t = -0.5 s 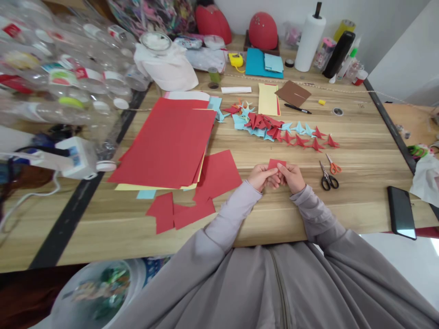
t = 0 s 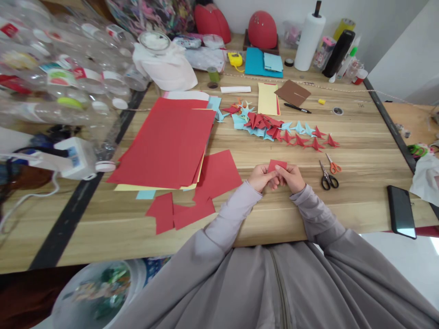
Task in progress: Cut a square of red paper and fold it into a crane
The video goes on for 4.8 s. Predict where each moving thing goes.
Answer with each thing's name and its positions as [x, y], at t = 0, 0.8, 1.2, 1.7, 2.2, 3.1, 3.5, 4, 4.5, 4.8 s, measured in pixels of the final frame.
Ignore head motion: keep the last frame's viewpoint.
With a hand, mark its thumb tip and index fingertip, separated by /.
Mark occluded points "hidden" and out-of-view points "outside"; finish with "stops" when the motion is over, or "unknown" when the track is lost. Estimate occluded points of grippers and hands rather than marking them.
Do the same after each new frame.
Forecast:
left hand: [283, 171]/[279, 177] [279, 165]/[268, 172] [269, 156]/[268, 163] [272, 166]/[263, 168] [273, 163]/[269, 163] [271, 161]/[270, 159] [272, 161]/[270, 161] [270, 159]/[271, 162] stops
right hand: [276, 166]/[279, 180] [280, 162]/[280, 175] [283, 159]/[279, 171] [279, 164]/[279, 159] [275, 168]/[273, 164] [273, 171]/[273, 160] [274, 168]/[273, 167] stops

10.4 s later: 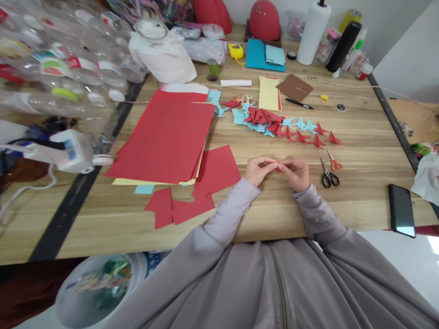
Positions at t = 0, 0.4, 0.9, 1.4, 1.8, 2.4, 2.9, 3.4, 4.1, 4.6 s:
left hand: [279, 165]/[277, 165] [279, 165]/[278, 166] [271, 157]/[274, 160] [278, 164]/[277, 161] stops
right hand: [278, 166]/[278, 167] [279, 166]/[279, 168] [281, 162]/[283, 165] [281, 163]/[282, 162] [282, 164]/[282, 166] [284, 161]/[285, 161] [280, 164]/[281, 163] stops

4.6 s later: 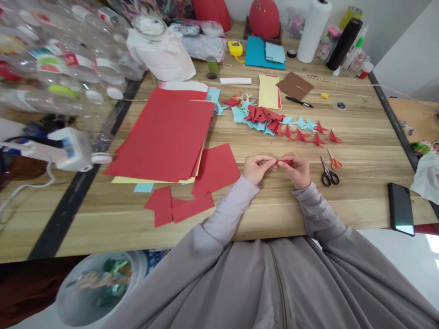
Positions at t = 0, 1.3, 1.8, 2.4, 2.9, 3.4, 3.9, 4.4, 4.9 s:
left hand: [277, 161]/[276, 161] [277, 161]/[276, 162] [278, 161]/[275, 160] [281, 164]/[276, 164] [284, 170]/[280, 169] [287, 175]/[284, 170] [286, 169]/[283, 170] [287, 173]/[283, 177] [289, 173]/[285, 175]
right hand: [278, 163]/[279, 163] [280, 162]/[280, 164] [283, 159]/[281, 162] [284, 157]/[283, 161] [279, 161]/[279, 164] [285, 155]/[284, 166] [284, 156]/[285, 167] [278, 163]/[282, 170] [283, 158]/[287, 167]

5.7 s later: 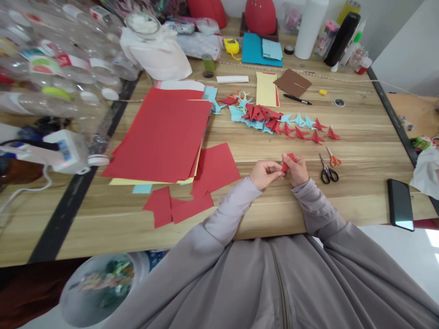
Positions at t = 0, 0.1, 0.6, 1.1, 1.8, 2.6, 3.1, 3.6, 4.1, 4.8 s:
small red paper square: [288, 162] [286, 162] [279, 155] [279, 157] [284, 163] [276, 159] [276, 162] stops
left hand: [288, 175]/[283, 171] [286, 173]/[282, 169] [283, 166]/[279, 167] [284, 166]/[279, 169] [289, 174]/[280, 178] [277, 159]/[274, 155] [275, 159]/[273, 154] [274, 159]/[274, 155] [273, 160]/[273, 157] [277, 159]/[275, 158]
right hand: [283, 153]/[283, 165] [285, 152]/[283, 164] [279, 158]/[284, 164] [282, 155]/[283, 165] [276, 160]/[282, 167] [279, 158]/[281, 156] [278, 160]/[279, 156] [279, 159]/[281, 155] [279, 160]/[279, 160] [279, 159]/[279, 156]

